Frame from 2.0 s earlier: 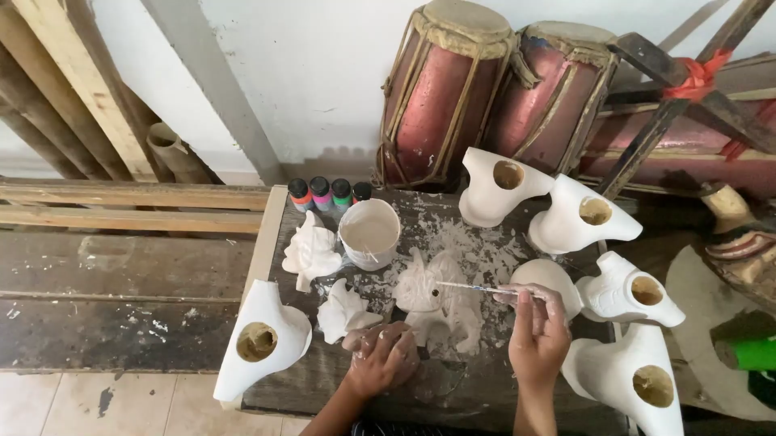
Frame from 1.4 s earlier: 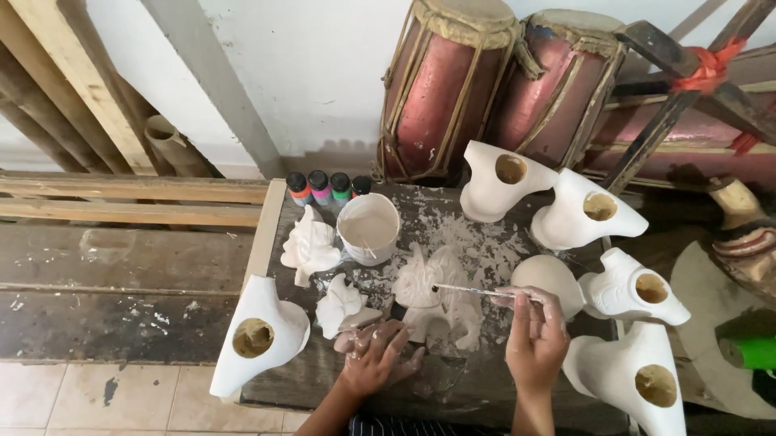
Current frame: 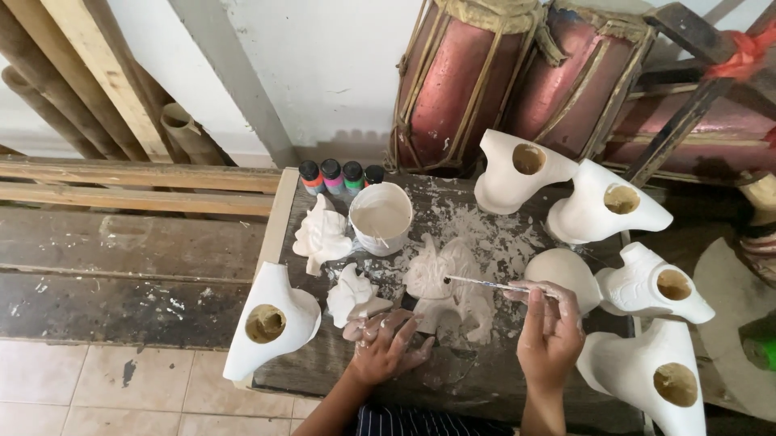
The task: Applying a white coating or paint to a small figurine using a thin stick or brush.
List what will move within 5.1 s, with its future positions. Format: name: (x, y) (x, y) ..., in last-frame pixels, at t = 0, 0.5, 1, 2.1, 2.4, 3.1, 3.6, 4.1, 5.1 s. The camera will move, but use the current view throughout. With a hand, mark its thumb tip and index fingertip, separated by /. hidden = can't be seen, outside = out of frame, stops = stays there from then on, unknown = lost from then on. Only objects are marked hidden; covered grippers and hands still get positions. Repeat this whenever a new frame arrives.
left hand: (431, 339)/(411, 329) (415, 326)/(434, 340) (410, 327)/(434, 341) (397, 323)/(433, 339) (400, 325)/(431, 338) (415, 323)/(435, 339) (420, 327)/(436, 340) (426, 332)/(438, 339) (430, 342)/(438, 337)

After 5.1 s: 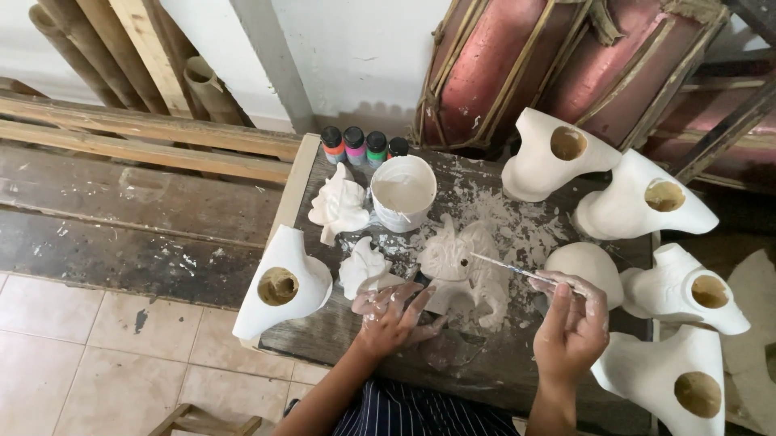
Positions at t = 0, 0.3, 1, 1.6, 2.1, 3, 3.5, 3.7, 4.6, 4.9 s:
thin paint-coated brush: (524, 272) (523, 274) (525, 276) (524, 279) (527, 281) (520, 290) (521, 287) (519, 278) stops
left hand: (438, 323)/(448, 319) (434, 316)/(447, 321) (427, 308)/(447, 320) (410, 301)/(448, 323) (426, 302)/(448, 319) (447, 325)/(451, 313) (444, 312)/(446, 316) (431, 298)/(448, 318) (444, 326)/(450, 317) (438, 311)/(449, 317)
right hand: (562, 287)/(561, 278) (563, 288)/(563, 280) (563, 291)/(565, 282) (566, 293)/(566, 284) (568, 295)/(569, 288) (567, 299)/(567, 295) (566, 297)/(567, 292) (567, 294)/(569, 287) (561, 292)/(557, 283) (558, 288)/(555, 278)

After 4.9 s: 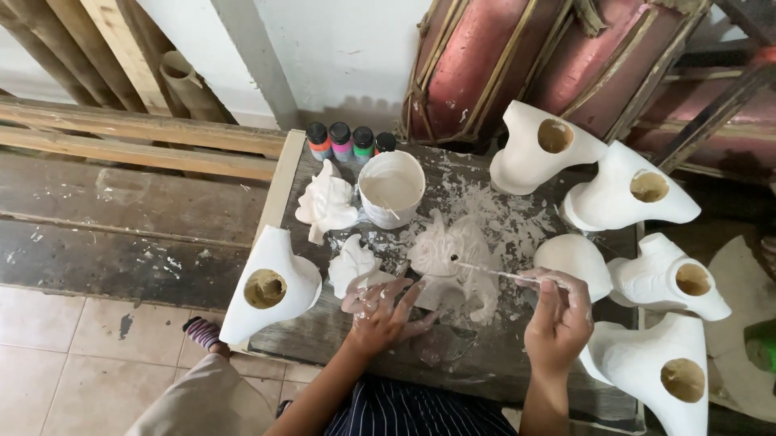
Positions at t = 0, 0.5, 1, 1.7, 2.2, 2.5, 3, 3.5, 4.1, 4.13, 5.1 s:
left hand: (428, 309)/(440, 315) (398, 301)/(441, 311) (416, 307)/(440, 310) (440, 326)/(428, 290) (439, 321)/(425, 290) (426, 317)/(428, 297) (435, 316)/(439, 316) (429, 313)/(439, 317) (433, 322)/(444, 315) (430, 319)/(443, 314) (438, 323)/(442, 316)
right hand: (546, 283)/(544, 274) (547, 281)/(543, 273) (546, 273)/(545, 263) (543, 272)/(530, 272) (547, 282)/(535, 278) (550, 281)/(538, 280) (552, 289)/(551, 280) (564, 293)/(562, 285) (562, 295)/(559, 287) stops

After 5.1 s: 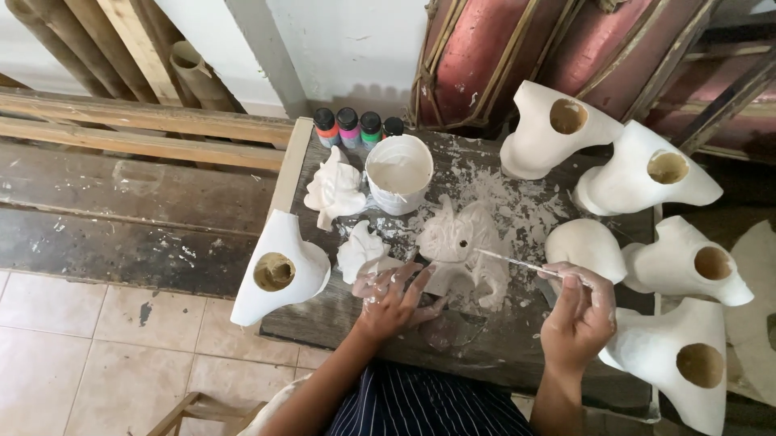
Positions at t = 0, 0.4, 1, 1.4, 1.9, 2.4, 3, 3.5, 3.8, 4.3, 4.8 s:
thin paint-coated brush: (526, 265) (530, 275) (540, 261) (544, 250) (545, 257) (530, 287) (549, 272) (552, 282) (549, 280) (546, 275) (522, 232)
left hand: (447, 307)/(451, 299) (442, 303)/(449, 301) (415, 286)/(454, 300) (458, 295)/(449, 278) (463, 292)/(447, 267) (464, 297)/(455, 278) (463, 275)/(477, 265) (453, 272)/(477, 276) (455, 266)/(464, 263) (425, 240)/(428, 220) (408, 250)/(402, 227)
right hand: (569, 278)/(568, 268) (571, 283)/(567, 276) (582, 277)/(581, 266) (585, 260)/(569, 258) (587, 269)/(581, 259) (575, 294)/(559, 288) (593, 283)/(583, 273) (597, 293)/(588, 284) (594, 288)/(582, 281) (589, 283)/(578, 274) (541, 233)/(527, 232)

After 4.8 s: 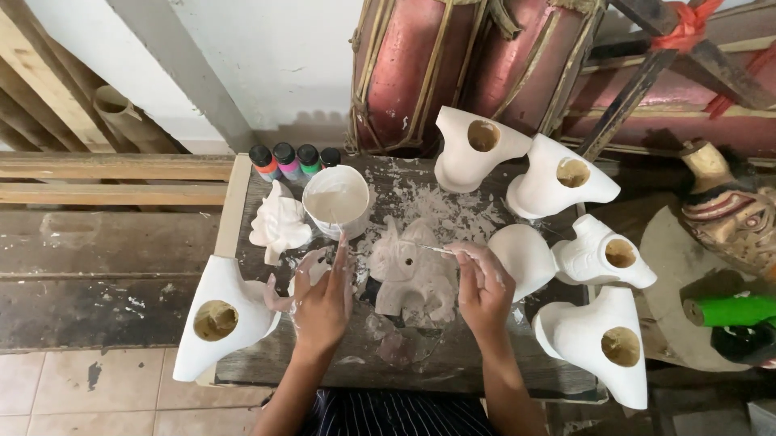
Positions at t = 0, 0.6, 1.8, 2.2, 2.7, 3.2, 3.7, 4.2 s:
thin paint-coated brush: (446, 252) (434, 239) (427, 235) (425, 238) (420, 250) (414, 259) (420, 246) (427, 237)
left hand: (351, 278)/(343, 257) (359, 312)/(394, 305) (389, 318)/(394, 298) (379, 309)/(400, 298) (396, 314)/(374, 285) (382, 313)/(397, 303) (384, 308)/(396, 303) (396, 321)/(397, 305)
right hand: (463, 251)/(451, 252) (447, 237)/(441, 236) (459, 230)/(451, 227) (446, 236)/(442, 231) (438, 244)/(431, 245) (432, 254)/(424, 252) (433, 243)/(425, 241) (445, 236)/(433, 230)

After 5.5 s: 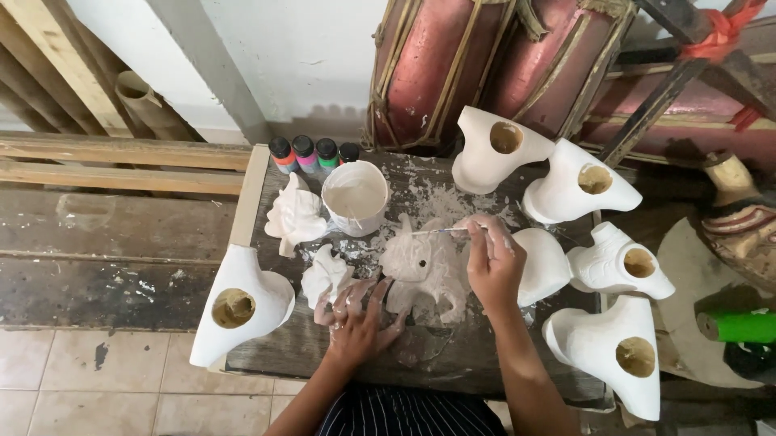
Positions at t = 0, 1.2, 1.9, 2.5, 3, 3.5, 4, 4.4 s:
thin paint-coated brush: (447, 230) (432, 236) (449, 244) (450, 234) (457, 223) (463, 218) (365, 183) (355, 183)
left hand: (409, 317)/(390, 285) (417, 319)/(386, 277) (409, 324)/(416, 311) (415, 329)/(392, 287) (409, 324)/(415, 309) (416, 324)/(385, 276) (394, 318)/(414, 314) (415, 327)/(381, 274)
right hand: (475, 228)/(468, 224) (447, 232)/(438, 231) (474, 237)/(467, 235) (469, 221)/(462, 225) (485, 208)/(478, 211) (493, 207)/(485, 211) (374, 170)/(370, 167) (352, 187)/(346, 184)

